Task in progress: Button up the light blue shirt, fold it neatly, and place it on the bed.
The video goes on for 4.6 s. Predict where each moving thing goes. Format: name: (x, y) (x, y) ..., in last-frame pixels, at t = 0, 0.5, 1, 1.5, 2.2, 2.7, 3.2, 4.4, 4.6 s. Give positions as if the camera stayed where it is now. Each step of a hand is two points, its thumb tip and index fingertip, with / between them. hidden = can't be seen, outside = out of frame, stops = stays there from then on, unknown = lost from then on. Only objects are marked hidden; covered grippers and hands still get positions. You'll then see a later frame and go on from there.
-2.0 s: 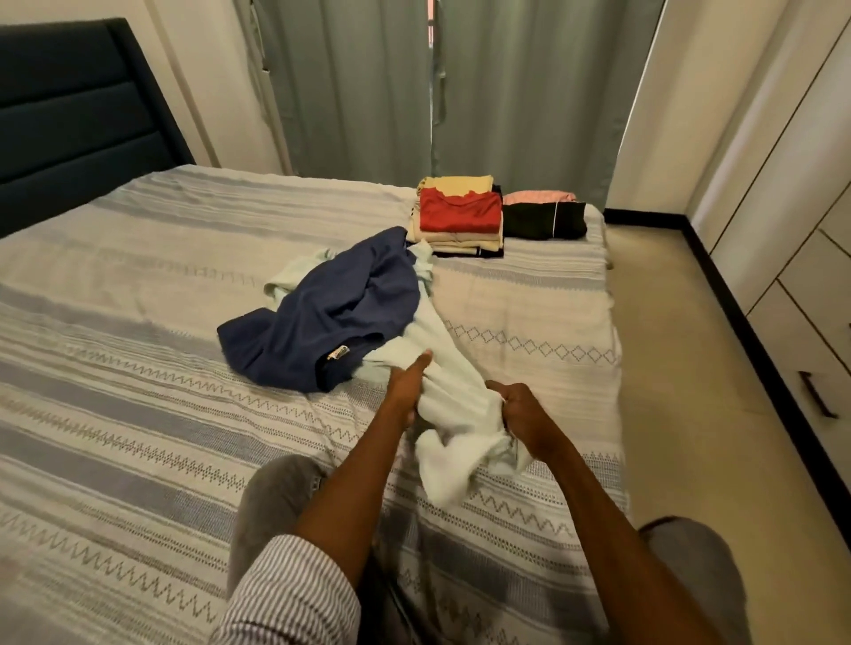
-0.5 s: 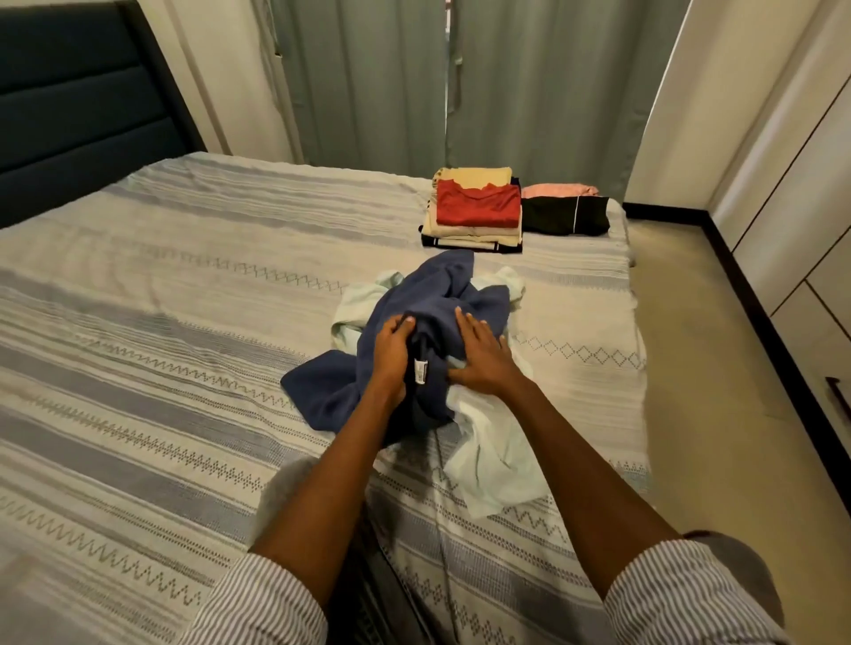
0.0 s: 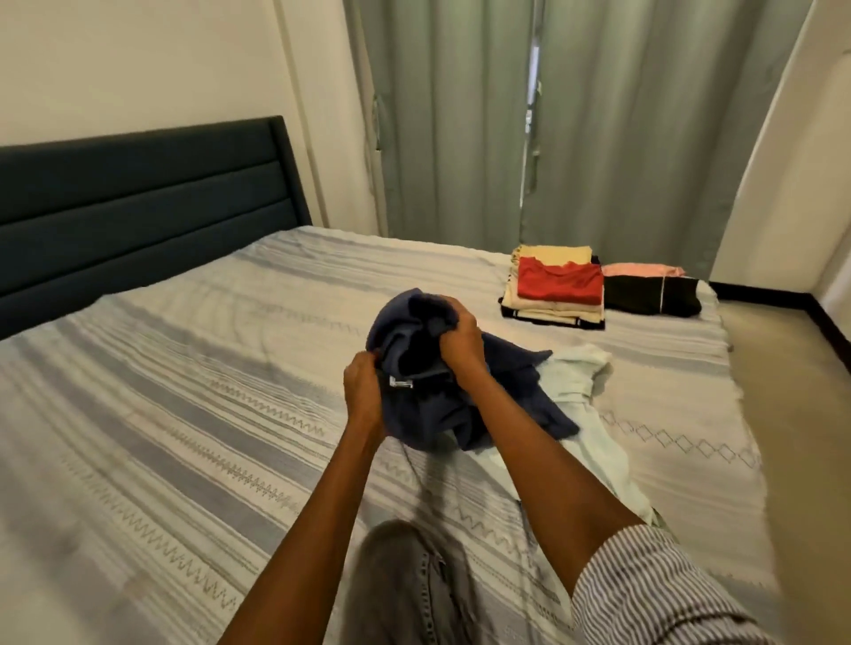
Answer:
navy blue garment: (439, 386) (316, 343) (245, 377) stops
light blue button-up shirt: (574, 426) (574, 426) (574, 426) (574, 426) (561, 461) (656, 424) (669, 411) (600, 441) (608, 475)
left hand: (377, 354)/(383, 360) (251, 295)/(281, 296) (265, 332)/(272, 334) (420, 395)/(428, 406) (593, 481)/(593, 482) (624, 337)/(650, 338) (618, 353)/(596, 301) (520, 482)/(534, 466) (519, 458)/(528, 443)
right hand: (437, 310)/(423, 304) (315, 289)/(296, 267) (343, 340)/(345, 342) (491, 398)/(487, 403) (605, 599)/(639, 510) (662, 460)/(681, 387) (780, 395)/(767, 362) (655, 457)/(621, 438) (550, 421)/(525, 396)

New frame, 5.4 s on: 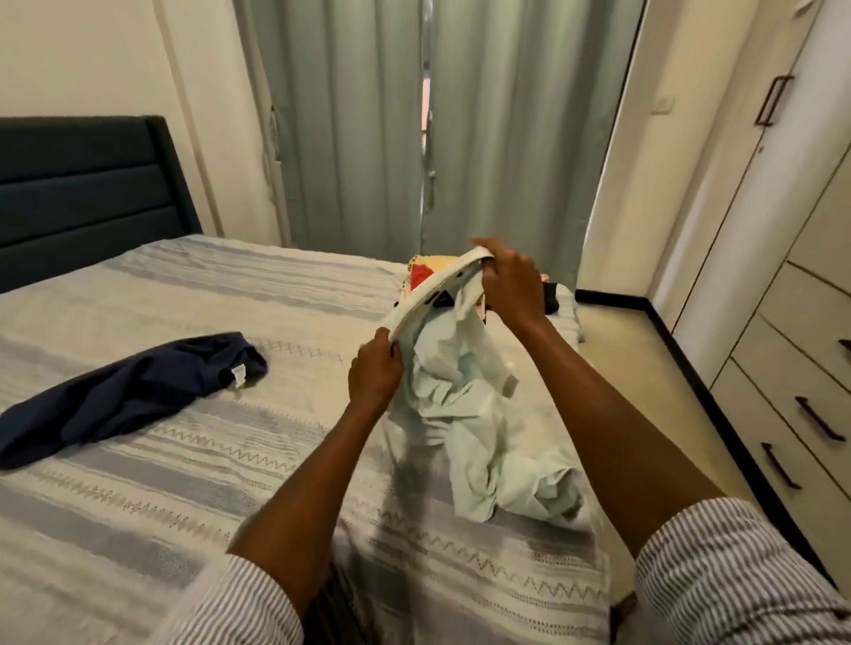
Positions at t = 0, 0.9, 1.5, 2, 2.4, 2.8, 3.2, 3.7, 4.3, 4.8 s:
light blue button-up shirt: (463, 406) (650, 221) (622, 200) (556, 197) (588, 181) (561, 261) (512, 416) (506, 421) (496, 431) (498, 429)
left hand: (395, 341)/(388, 342) outside outside outside outside (554, 23)/(527, 60) (503, 293)/(489, 315) (487, 318)/(484, 330) (501, 349)/(502, 342) (501, 349)/(498, 348)
right hand: (492, 261)/(472, 238) outside outside outside outside outside (586, 292)/(587, 290) (555, 326)/(554, 325) (524, 354)/(523, 349) (526, 363)/(525, 361)

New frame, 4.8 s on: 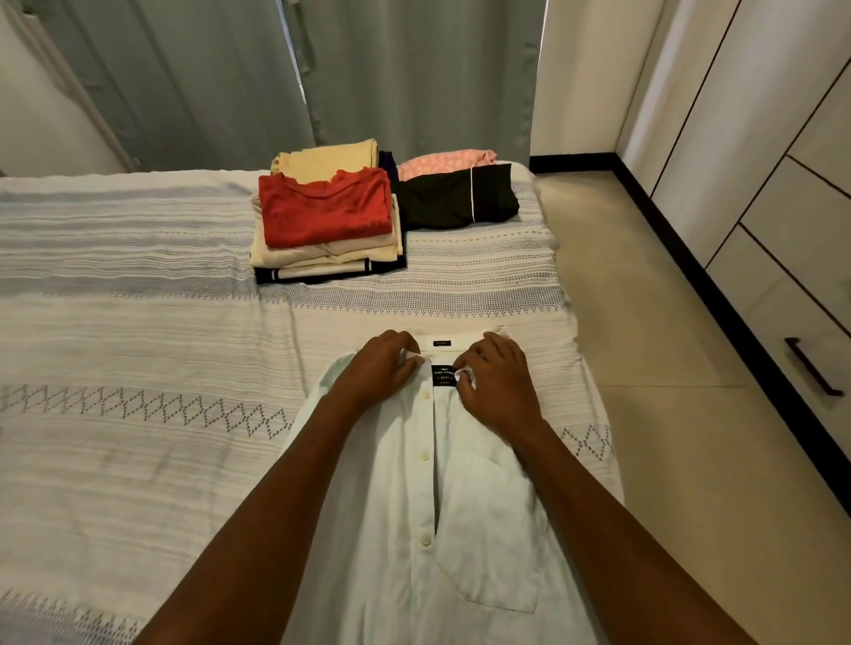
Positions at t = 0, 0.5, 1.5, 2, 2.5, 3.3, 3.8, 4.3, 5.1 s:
light blue button-up shirt: (436, 505) (438, 500) (433, 511) (433, 513) (433, 515) (431, 516) (430, 517) (430, 520) (432, 525)
left hand: (417, 359)/(412, 355) (424, 342)/(418, 346) (444, 354)/(436, 365) (443, 363)/(440, 360) (444, 357)/(438, 368) (438, 357)/(438, 352) (441, 352)/(441, 348) (440, 368)/(437, 357) (447, 377)/(439, 372)
right hand: (465, 374)/(461, 369) (454, 348)/(450, 348) (448, 358)/(460, 354) (448, 361)/(459, 359) (443, 369)/(455, 366) (457, 372)/(451, 369) (453, 361)/(456, 357) (452, 366)/(451, 362) (452, 374)/(459, 379)

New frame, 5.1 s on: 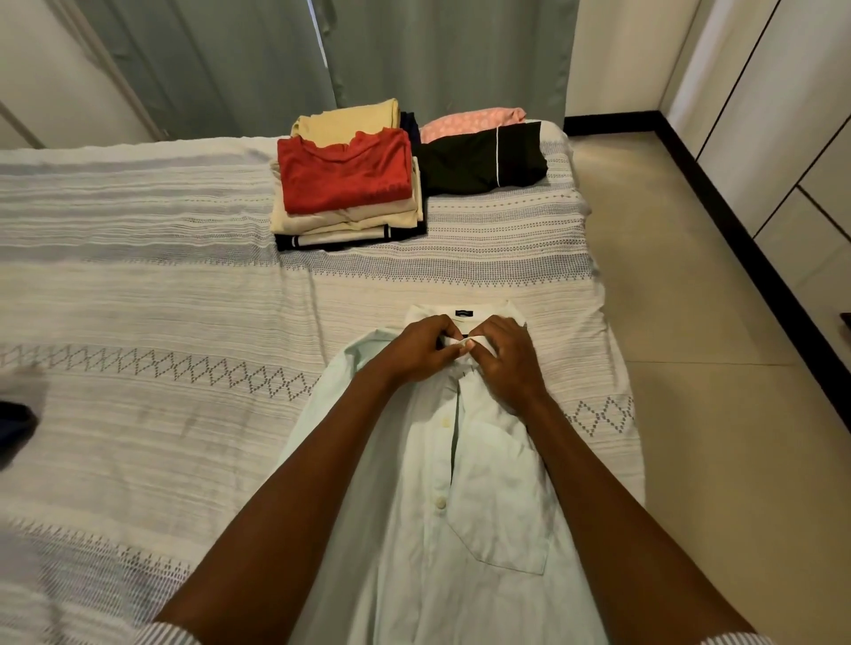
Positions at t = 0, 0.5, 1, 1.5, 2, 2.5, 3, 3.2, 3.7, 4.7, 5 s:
light blue button-up shirt: (445, 489) (444, 490) (439, 494) (445, 494) (444, 499) (441, 502) (443, 503) (442, 502) (443, 501) (439, 548) (448, 552)
left hand: (464, 344)/(456, 340) (455, 332)/(453, 330) (434, 332)/(430, 357) (444, 365)/(453, 365) (450, 365)/(448, 372) (446, 363)/(448, 381) (458, 366)/(459, 380) (467, 369)/(464, 379) (457, 366)/(461, 385) (457, 422)/(446, 454) (472, 423)/(459, 442)
right hand: (469, 342)/(476, 348) (466, 335)/(474, 320) (473, 354)/(477, 350) (449, 374)/(484, 358) (470, 371)/(475, 372) (467, 373)/(466, 373) (466, 375)/(466, 368) (469, 377)/(468, 365) (469, 372)/(469, 368) (514, 461)/(489, 446) (483, 460)/(476, 446)

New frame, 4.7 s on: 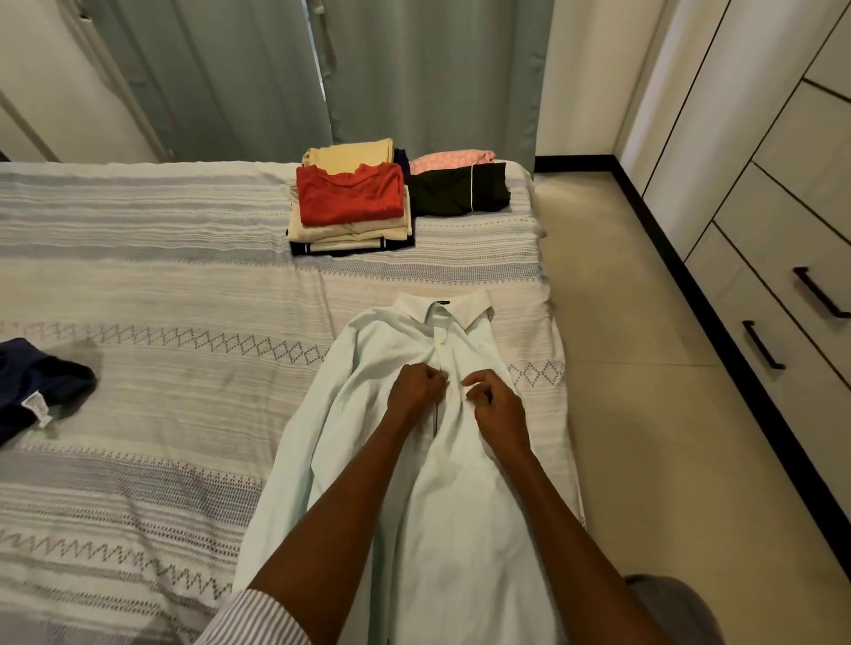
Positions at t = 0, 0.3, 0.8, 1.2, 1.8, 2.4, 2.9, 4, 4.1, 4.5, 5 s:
light blue button-up shirt: (428, 459) (434, 456) (428, 457) (426, 459) (425, 461) (429, 461) (426, 460) (424, 489) (428, 489) (434, 489) (426, 491)
left hand: (442, 375)/(434, 394) (453, 373)/(443, 384) (450, 371)/(445, 381) (435, 385)/(430, 383) (432, 382)/(434, 392) (439, 384)/(446, 391) (443, 378)/(448, 390) (427, 408)/(431, 404) (435, 404)/(436, 404) (461, 404)/(457, 416) (435, 424)/(436, 428)
right hand: (482, 399)/(465, 387) (460, 391)/(455, 382) (452, 381)/(458, 384) (455, 382)/(459, 386) (452, 385)/(453, 385) (449, 387)/(451, 381) (452, 389)/(452, 383) (476, 433)/(458, 418) (491, 438)/(464, 421) (443, 433)/(471, 429) (461, 431)/(467, 430)

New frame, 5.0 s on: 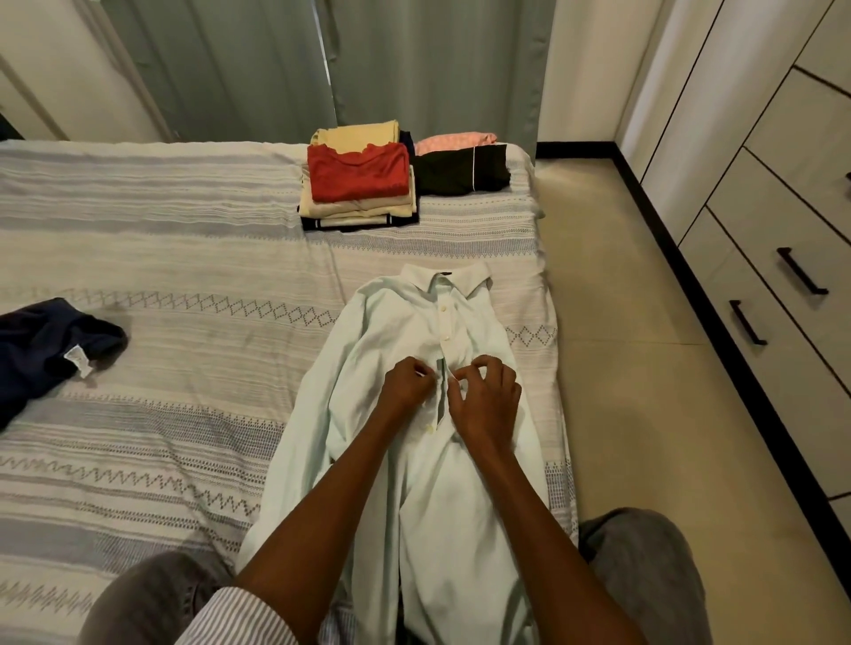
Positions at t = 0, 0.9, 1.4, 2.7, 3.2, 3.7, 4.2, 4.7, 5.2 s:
light blue button-up shirt: (423, 434) (425, 440) (424, 433) (428, 448) (425, 447) (422, 461) (428, 468) (421, 459) (429, 472)
left hand: (431, 376)/(432, 380) (436, 390)/(436, 395) (441, 386)/(440, 404) (439, 402)/(442, 401) (430, 391)/(428, 398) (440, 457)/(441, 456) (420, 446)/(415, 432) (421, 451)/(404, 444) (423, 443)/(416, 437)
right hand: (454, 381)/(459, 381) (451, 395)/(453, 393) (451, 390)/(446, 387) (446, 397)/(450, 394) (451, 391)/(452, 390) (469, 457)/(460, 430) (436, 451)/(433, 438) (439, 462)/(457, 442) (453, 448)/(458, 443)

